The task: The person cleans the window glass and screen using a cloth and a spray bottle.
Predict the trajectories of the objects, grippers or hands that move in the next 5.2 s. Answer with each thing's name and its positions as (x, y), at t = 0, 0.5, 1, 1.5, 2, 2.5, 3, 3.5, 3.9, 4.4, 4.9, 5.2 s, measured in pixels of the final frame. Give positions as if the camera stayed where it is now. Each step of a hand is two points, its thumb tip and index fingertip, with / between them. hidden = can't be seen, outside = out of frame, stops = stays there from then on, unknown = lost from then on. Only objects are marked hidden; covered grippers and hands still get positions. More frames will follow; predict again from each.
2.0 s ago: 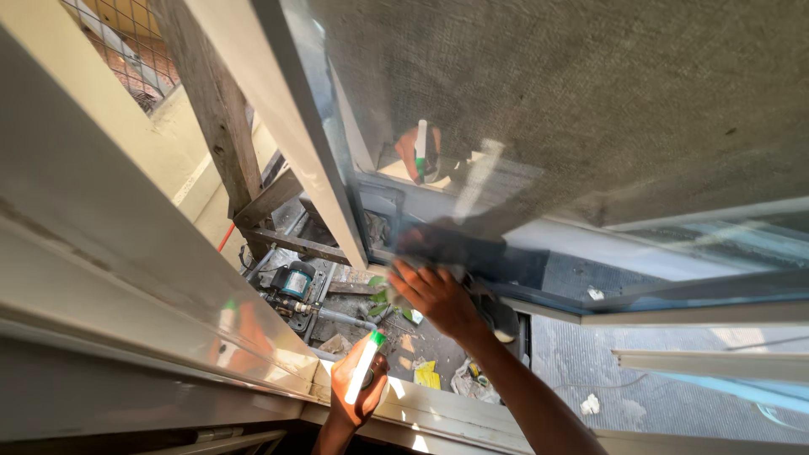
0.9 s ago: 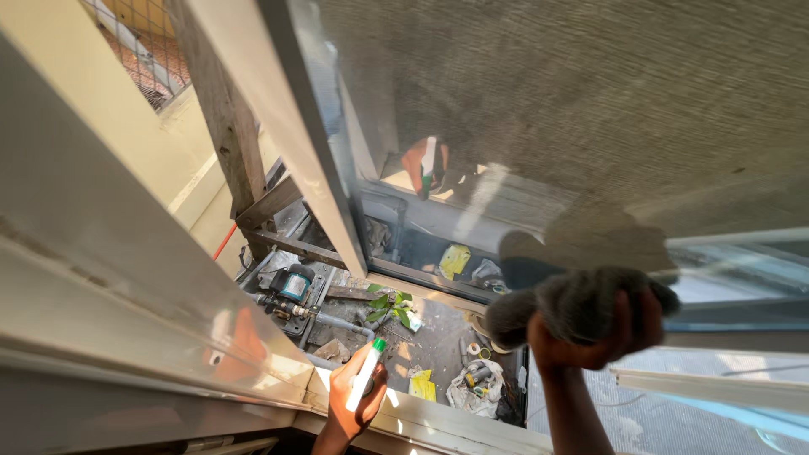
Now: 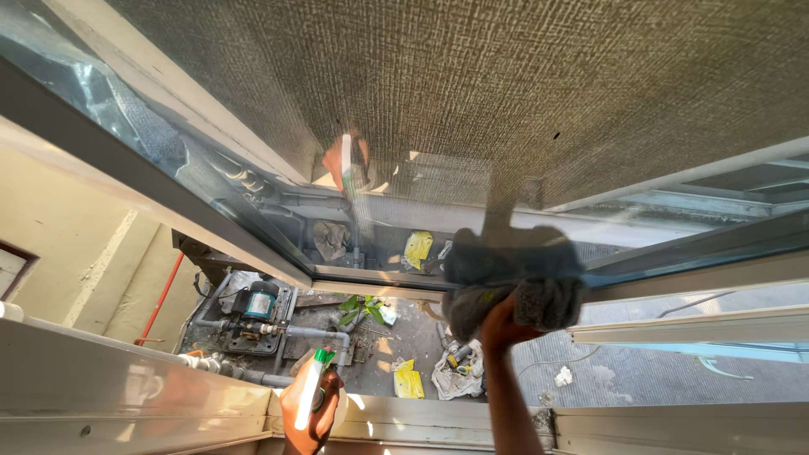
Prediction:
gray cleaning cloth: (516, 305) (546, 284) (535, 295) (443, 280) (376, 277) (457, 263) (424, 291) (367, 268) (405, 294) (388, 290) (579, 287) (485, 306)
right hand: (525, 288)/(568, 296) (547, 277)/(574, 269) (509, 279)/(531, 271) (427, 296)/(421, 281) (357, 277)/(340, 268) (399, 266)/(403, 258) (414, 300)/(407, 278) (331, 272)/(335, 259) (398, 282)/(410, 268) (370, 300)/(354, 287) (550, 290)/(589, 281) (478, 296)/(500, 285)

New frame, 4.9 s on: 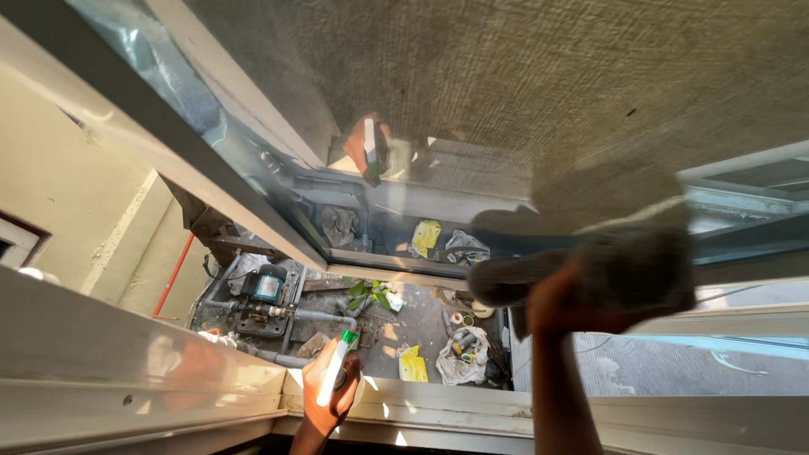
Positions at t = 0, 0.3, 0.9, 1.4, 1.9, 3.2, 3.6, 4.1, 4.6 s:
white spray bottle with green nozzle: (335, 367) (328, 365) (329, 367) (334, 366) (329, 372) (331, 371) (381, 391) (380, 406) (337, 386)
gray cleaning cloth: (600, 272) (501, 290) (408, 263) (527, 249) (452, 275) (507, 339) (596, 324) (537, 432) (638, 310)
left hand: (353, 363)/(349, 337) (350, 360)/(348, 338) (349, 362)/(345, 339) (356, 360)/(346, 331) (350, 364)/(341, 335) (350, 368)/(348, 339) (391, 385)/(397, 357) (390, 387)/(399, 363) (354, 377)/(348, 349)
right hand: (571, 273)/(611, 266) (493, 280)/(517, 269) (392, 263)/(396, 246) (505, 239)/(535, 232) (432, 262)/(445, 252) (521, 321)/(530, 317) (610, 317)/(661, 322) (567, 401)/(605, 399) (629, 293)/(694, 304)

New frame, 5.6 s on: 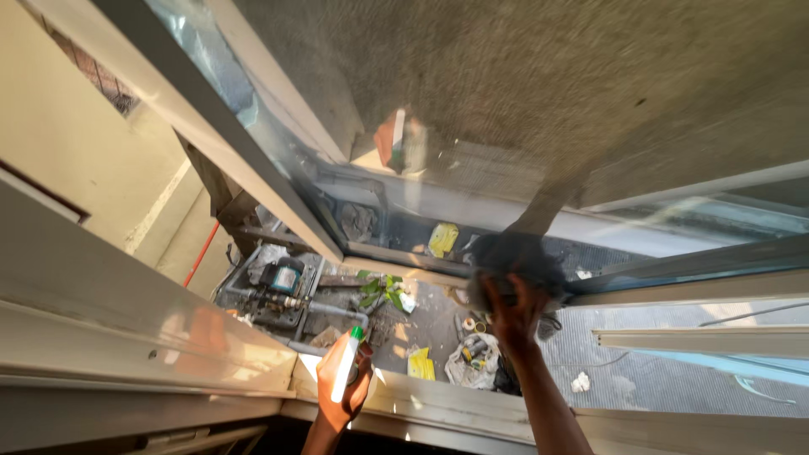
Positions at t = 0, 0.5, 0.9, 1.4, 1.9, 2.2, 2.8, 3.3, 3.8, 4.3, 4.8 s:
gray cleaning cloth: (512, 281) (490, 276) (603, 299) (478, 270) (432, 255) (477, 285) (431, 276) (394, 240) (573, 304) (529, 309) (550, 307)
right hand: (481, 296)/(486, 280) (459, 276)/(461, 263) (592, 280)/(643, 291) (458, 290)/(460, 266) (410, 261)/(408, 255) (462, 287)/(472, 270) (400, 278)/(389, 262) (379, 256)/(373, 237) (578, 287)/(618, 297) (540, 300)/(566, 292) (586, 296)/(623, 315)

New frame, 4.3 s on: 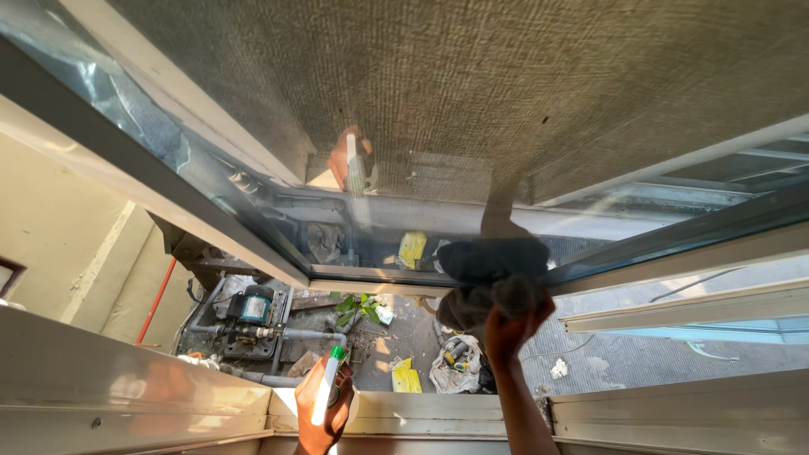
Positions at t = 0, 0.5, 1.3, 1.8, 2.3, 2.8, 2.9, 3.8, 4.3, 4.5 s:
gray cleaning cloth: (493, 301) (512, 295) (448, 306) (508, 376) (557, 328) (451, 285) (478, 293) (494, 260) (460, 281) (481, 255)
left hand: (346, 380)/(343, 353) (351, 382)/(350, 351) (348, 381)/(346, 351) (358, 384)/(361, 359) (352, 384)/(351, 359) (342, 383)/(337, 361) (342, 383)/(337, 359) stops
right hand: (502, 290)/(524, 279) (543, 279)/(579, 291) (491, 290)/(477, 279) (536, 349)/(538, 343) (560, 314)/(602, 323) (435, 290)/(449, 283) (463, 286)/(483, 279) (476, 264)/(494, 257) (439, 285)/(444, 268) (454, 254)/(480, 249)

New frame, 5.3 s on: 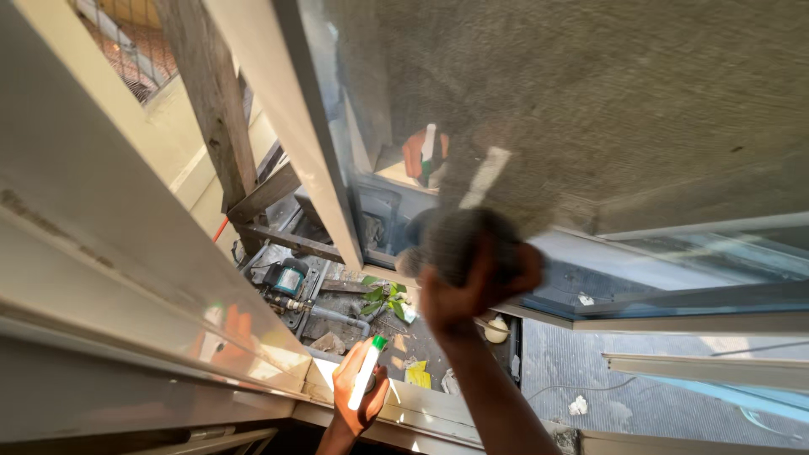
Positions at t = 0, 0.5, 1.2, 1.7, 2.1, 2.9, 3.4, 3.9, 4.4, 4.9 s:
gray cleaning cloth: (465, 246) (440, 268) (390, 240) (503, 253) (414, 277) (414, 273) (451, 281) (634, 270) (569, 302) (537, 315)
left hand: (379, 367)/(378, 339) (377, 366)/(373, 339) (372, 368)/(368, 339) (369, 369)/(366, 339) (370, 372)/(364, 340) (373, 372)/(368, 341) (375, 370)/(370, 339) (374, 363)/(369, 334) (375, 367)/(374, 340) (375, 365)/(372, 355)
right hand: (443, 255)/(468, 242) (444, 268)/(451, 261) (378, 253)/(371, 243) (459, 262)/(465, 252) (411, 291)/(392, 279) (413, 283)/(393, 276) (446, 292)/(432, 286) (562, 284)/(565, 276) (564, 308)/(597, 309) (552, 314)/(597, 318)

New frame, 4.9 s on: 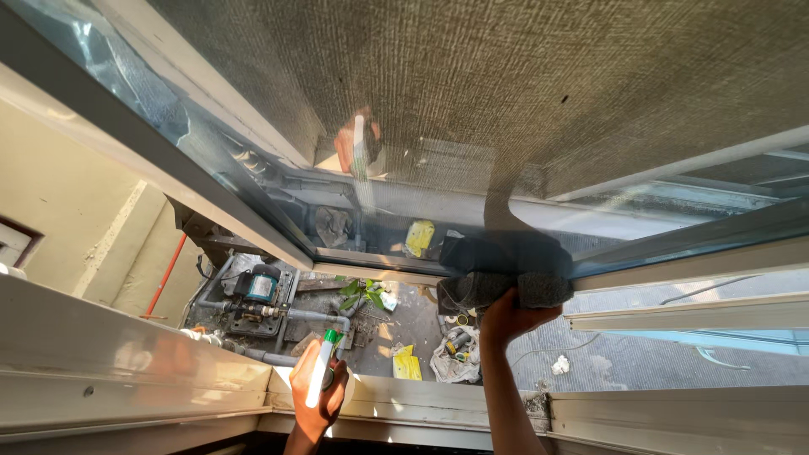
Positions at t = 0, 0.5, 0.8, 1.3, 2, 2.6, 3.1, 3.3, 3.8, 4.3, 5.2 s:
gray cleaning cloth: (506, 291) (495, 270) (455, 270) (376, 265) (352, 265) (453, 268) (610, 283) (545, 291) (621, 266) (474, 277) (409, 213)
left hand: (340, 365)/(336, 355) (335, 366)/(331, 345) (336, 366)/(332, 346) (336, 365)/(328, 335) (334, 367)/(327, 338) (338, 368)/(335, 340) (337, 366)/(335, 337) (340, 362)/(336, 346) (340, 362)/(337, 342) (338, 365)/(336, 338) (336, 365)/(330, 337)
right hand: (520, 288)/(564, 287) (475, 268)/(490, 260) (448, 292)/(446, 273) (364, 281)/(356, 274) (339, 282)/(343, 278) (441, 275)/(435, 270) (583, 290)/(631, 289) (557, 287)/(604, 291) (597, 260)/(665, 279) (476, 271)/(485, 268) (384, 247)/(378, 231)

